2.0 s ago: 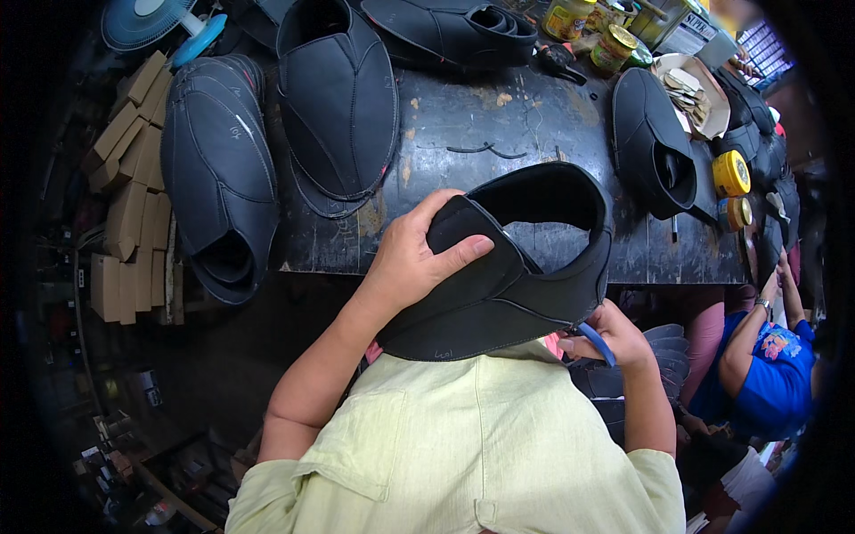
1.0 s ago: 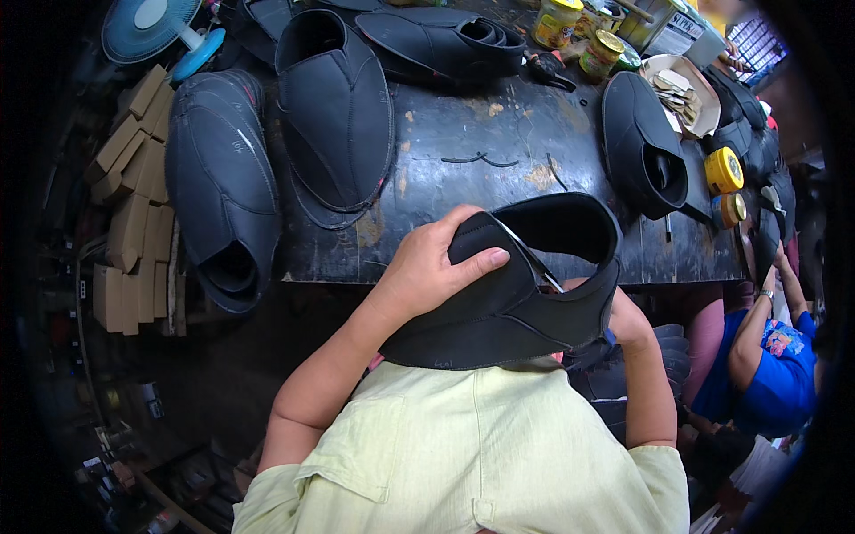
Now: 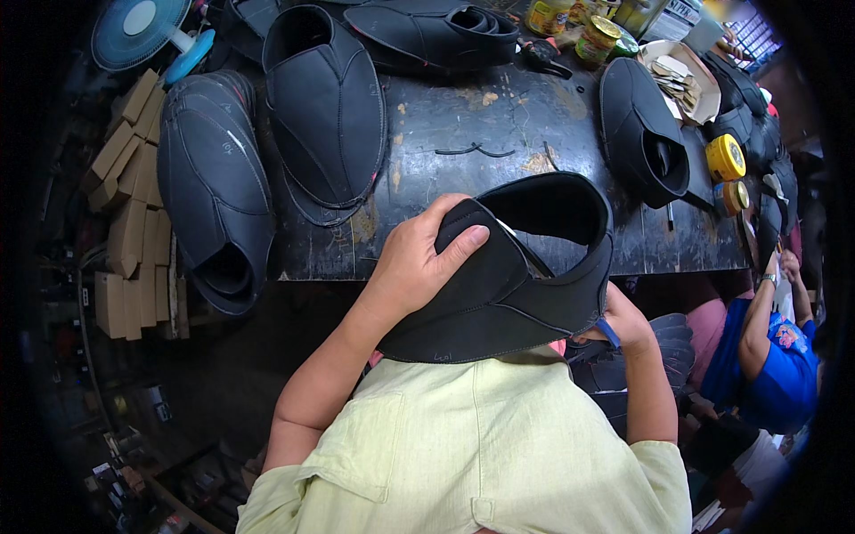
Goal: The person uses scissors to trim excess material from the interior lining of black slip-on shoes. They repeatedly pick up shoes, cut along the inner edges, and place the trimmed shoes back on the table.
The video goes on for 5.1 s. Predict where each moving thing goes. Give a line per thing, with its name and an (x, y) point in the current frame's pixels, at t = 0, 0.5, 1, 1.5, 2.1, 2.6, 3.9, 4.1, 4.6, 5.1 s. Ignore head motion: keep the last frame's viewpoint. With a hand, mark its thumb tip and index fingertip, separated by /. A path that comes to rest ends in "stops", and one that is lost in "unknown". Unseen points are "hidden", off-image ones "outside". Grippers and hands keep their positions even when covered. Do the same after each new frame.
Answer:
blue-handled scissors: (550, 278) (549, 281) (575, 283) (617, 226) (625, 193) (625, 192) (625, 188) stops
black slip-on shoe upper: (500, 278) (503, 285) (478, 218) (465, 198) (476, 201) (476, 201) (485, 203) (484, 217) (114, 222) (182, 234)
left hand: (488, 234)/(472, 204) (496, 240)/(480, 209) (455, 177)/(434, 159) (430, 173)/(409, 150) (431, 164)/(453, 111) (429, 127)/(457, 104) (441, 92)/(474, 90) (432, 131)/(453, 122) (194, 342)/(167, 353) (227, 325)/(209, 323)
right hand: (566, 339)/(556, 307) (557, 321)/(545, 286) (570, 311)/(571, 311) (619, 233)/(601, 251) (609, 196)/(602, 202) (611, 193)/(603, 201) (611, 191)/(603, 198) (614, 191)/(606, 195) (619, 193)/(610, 201) (620, 192)/(613, 199)

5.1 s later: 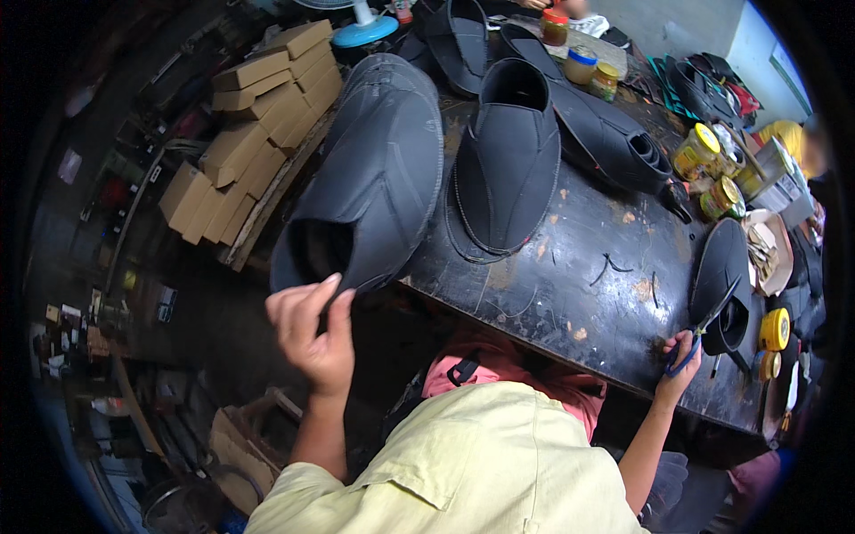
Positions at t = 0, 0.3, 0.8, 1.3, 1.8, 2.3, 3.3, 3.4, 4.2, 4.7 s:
blue-handled scissors: (699, 331) (698, 330) (697, 334) (644, 307) (636, 306) stops
black slip-on shoe upper: (366, 194) (380, 203) (379, 186) (385, 184) (384, 182) (387, 185) hidden hidden hidden hidden
black slip-on shoe upper: (508, 159) (508, 159) (508, 159) (508, 159) (508, 159) (519, 162) (391, 204) (392, 200) (396, 187) (385, 181)
left hand: (348, 294)/(336, 283) (389, 311)/(382, 299) (397, 283)/(386, 263) (413, 295)/(381, 265) (417, 300)/(343, 258) (411, 306)/(318, 258) (387, 290)/(358, 260) (383, 290)/(359, 261) (352, 126)/(362, 132) (389, 191)/(379, 147)
right hand: (688, 333)/(679, 336) (688, 332)/(679, 337) (686, 336)/(678, 339) (644, 336)/(661, 323) (617, 170)/(596, 138) (596, 135)/(591, 120) (395, 337)/(373, 307) (391, 326)/(373, 292) (336, 313)/(343, 268) (350, 327)/(349, 283)

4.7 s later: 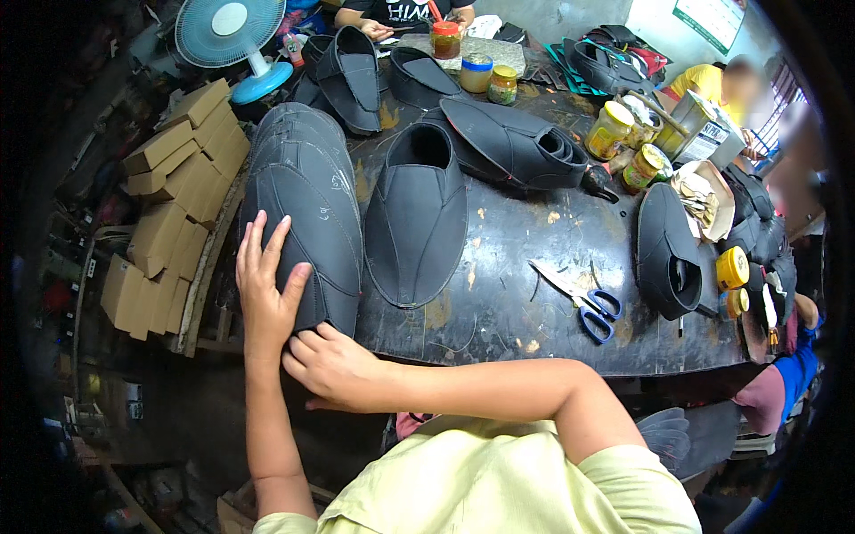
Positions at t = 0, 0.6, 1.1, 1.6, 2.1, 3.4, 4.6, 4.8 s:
blue-handled scissors: (581, 299) (581, 299) (581, 299) (581, 299) (582, 305) (639, 322) (633, 315) (642, 266)
black slip-on shoe upper: (514, 143) (514, 143) (514, 143) (514, 143) (514, 143) (523, 139) (574, 294) (579, 290)
left hand: (307, 262)/(286, 219) (335, 396)/(262, 341) (353, 369)/(262, 344) (333, 389)/(226, 359) (500, 276)/(495, 227) (566, 178)/(571, 161) (518, 344)/(509, 271) (521, 339)/(511, 276)
right hand: (309, 400)/(295, 359) (345, 376)/(317, 366) (432, 200)/(429, 157) (499, 275)/(495, 239) (599, 336)/(613, 305) (618, 333)/(627, 332) (606, 326)/(619, 318) (621, 292)/(642, 278)

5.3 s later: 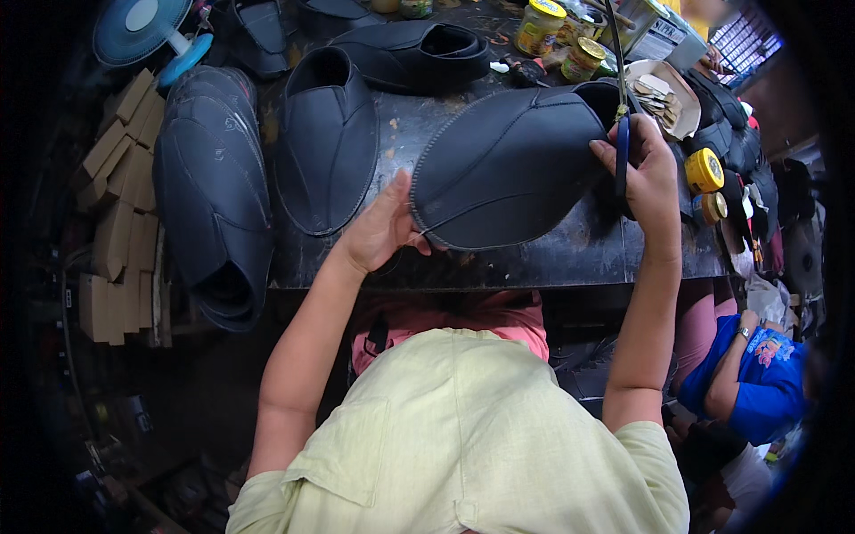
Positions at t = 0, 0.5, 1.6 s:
blue-handled scissors: (623, 113) (597, 107) (481, 279)
left hand: (411, 175)/(441, 179) (452, 226)/(446, 243) (425, 222)/(425, 246)
right hand: (593, 145)/(611, 140) (580, 146)/(601, 143) (482, 308)/(500, 314)

